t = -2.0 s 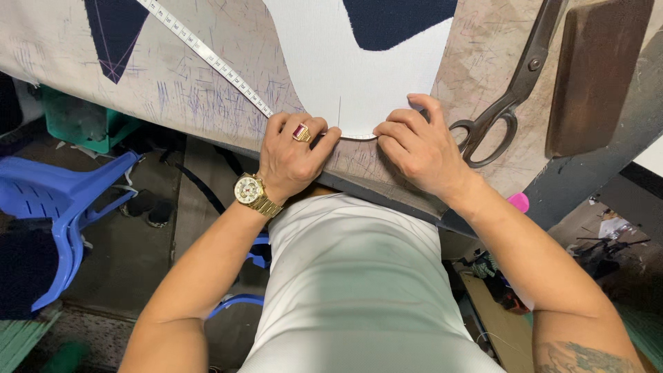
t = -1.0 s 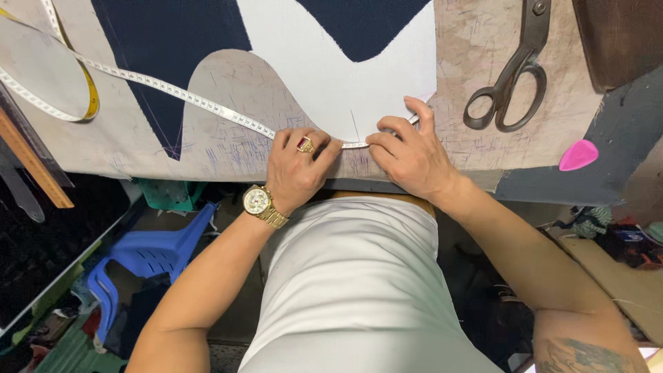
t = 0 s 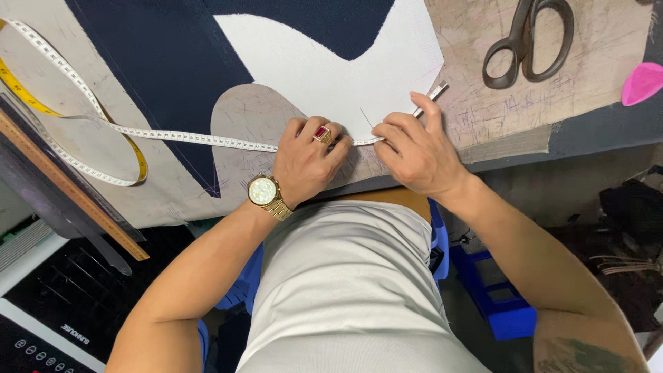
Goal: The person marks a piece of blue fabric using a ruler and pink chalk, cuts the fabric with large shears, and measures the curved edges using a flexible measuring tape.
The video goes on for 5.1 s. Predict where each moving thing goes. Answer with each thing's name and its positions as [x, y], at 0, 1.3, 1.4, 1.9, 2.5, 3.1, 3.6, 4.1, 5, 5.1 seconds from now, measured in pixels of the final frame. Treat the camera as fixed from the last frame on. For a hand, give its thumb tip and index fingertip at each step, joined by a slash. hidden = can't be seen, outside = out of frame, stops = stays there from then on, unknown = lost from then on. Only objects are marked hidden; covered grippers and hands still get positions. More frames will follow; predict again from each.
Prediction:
white and yellow measuring tape: [171, 136] [137, 124] [135, 124] [122, 125] [111, 115] [106, 111] [94, 112] [78, 106] [77, 93] [76, 91]
left hand: [350, 142]/[347, 143] [315, 131]/[318, 125] [315, 130]/[317, 124] [316, 132]/[315, 128] [287, 114]/[289, 110] [287, 107]/[285, 104] [286, 110]/[283, 105] [233, 99]/[228, 91] [244, 88]/[241, 90] [243, 88]/[241, 91]
right hand: [372, 137]/[377, 146] [360, 140]/[365, 152] [361, 140]/[365, 152] [333, 140]/[332, 149] [327, 131]/[327, 142] [326, 132]/[327, 143] [289, 112]/[292, 122] stops

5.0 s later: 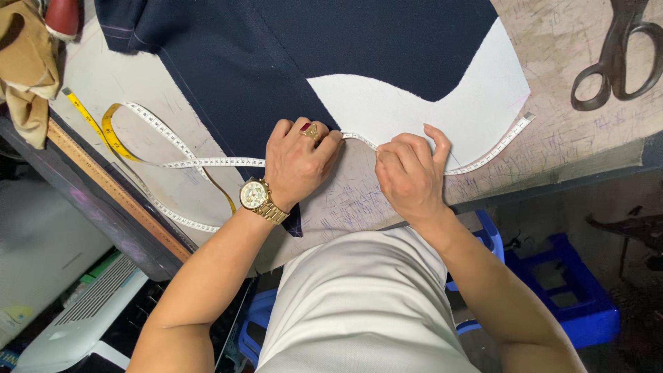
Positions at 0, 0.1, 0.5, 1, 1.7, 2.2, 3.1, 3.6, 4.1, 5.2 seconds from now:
white and yellow measuring tape: [202, 162] [202, 160] [202, 161] [201, 161] [196, 163] [185, 163] [184, 160] [186, 162] [194, 174] [189, 175]
left hand: [339, 136]/[337, 139] [338, 136]/[337, 140] [337, 137]/[336, 140] [338, 134]/[336, 138] [336, 136]/[334, 137] [305, 153]/[300, 149] [304, 140]/[303, 145] [306, 144]/[302, 146] [288, 160]/[288, 161] [274, 159]/[280, 164]
right hand: [381, 150]/[381, 158] [381, 149]/[381, 158] [381, 149]/[381, 157] [381, 149]/[381, 157] [351, 137]/[350, 142] [345, 133]/[348, 141] [345, 137]/[345, 141] [319, 136]/[322, 140] stops

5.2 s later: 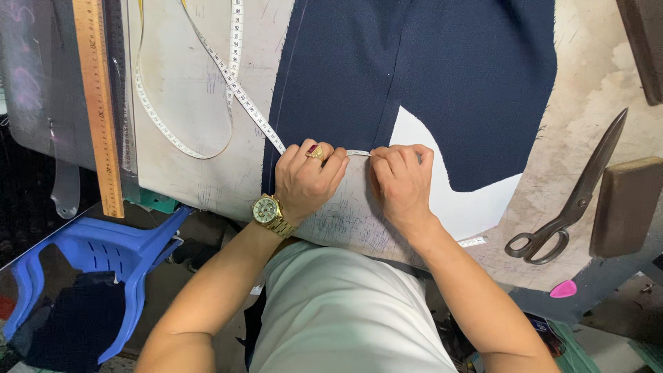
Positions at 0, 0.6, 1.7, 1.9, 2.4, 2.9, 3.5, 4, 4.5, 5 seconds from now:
white and yellow measuring tape: [237, 90] [236, 90] [231, 127] [230, 129] [231, 128] [232, 130] [237, 141] [237, 137] [238, 134] [225, 158]
left hand: [344, 149]/[339, 155] [339, 145]/[337, 155] [308, 167]/[309, 167] [306, 166]/[309, 167] [306, 164]/[308, 167] [311, 164]/[311, 169] [289, 186]/[288, 183] [290, 179]/[291, 184] [296, 181]/[298, 179] [271, 207]/[273, 205]
right hand: [376, 157]/[375, 163] [374, 157]/[373, 161] [357, 153]/[351, 160] [356, 154]/[351, 160] [353, 153]/[350, 163] [329, 160]/[324, 160] [331, 156]/[321, 157] [329, 156]/[320, 158] [304, 173]/[302, 174] [300, 173]/[306, 180]

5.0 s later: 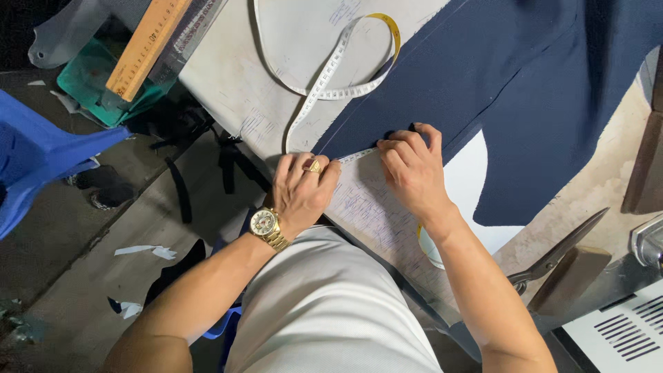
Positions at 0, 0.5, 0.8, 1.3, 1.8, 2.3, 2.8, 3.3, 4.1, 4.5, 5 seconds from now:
white and yellow measuring tape: [314, 95] [313, 95] [314, 95] [318, 96] [319, 95] [320, 95] [319, 95] [320, 95] [293, 92] stops
left hand: [335, 166]/[337, 165] [348, 158]/[347, 158] [347, 158]/[345, 159] [337, 160]/[339, 160] [336, 158]/[334, 161] [337, 158]/[335, 160] [337, 158]/[336, 160] [337, 158]/[336, 162] [298, 167]/[303, 168] stops
right hand: [382, 146]/[384, 156] [383, 146]/[383, 157] [385, 145]/[382, 157] [385, 146]/[384, 158] [385, 145]/[383, 157] [385, 145]/[382, 156] [384, 145]/[383, 156] [382, 146]/[379, 156] [350, 156]/[351, 163] stops

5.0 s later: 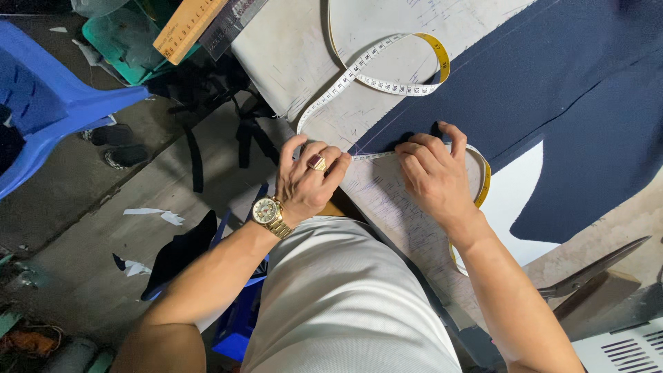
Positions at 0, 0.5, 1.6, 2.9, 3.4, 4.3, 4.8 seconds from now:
white and yellow measuring tape: [349, 76] [350, 76] hidden outside stops
clear curved ruler: [95, 6] [95, 6] [95, 6] outside hidden [436, 72] [423, 84]
right hand: [399, 150]/[401, 160] [401, 150]/[401, 160] [440, 181]/[450, 168] [509, 318]/[520, 319] [345, 186]/[355, 174] unknown

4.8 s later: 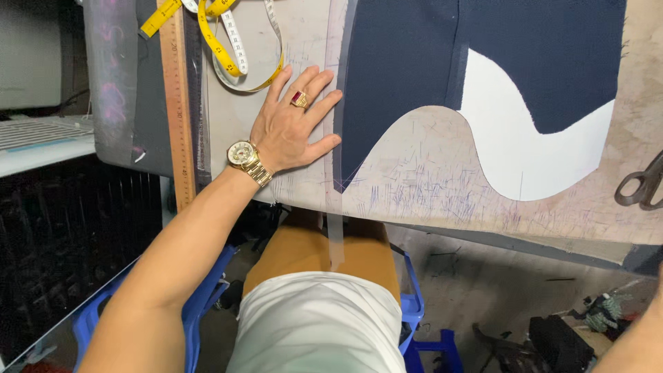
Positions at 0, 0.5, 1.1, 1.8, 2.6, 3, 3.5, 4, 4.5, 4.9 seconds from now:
clear curved ruler: [334, 104] [333, 112] [343, 113] [343, 124] stops
pink tailor's chalk: hidden [643, 236] [358, 224] [351, 222] stops

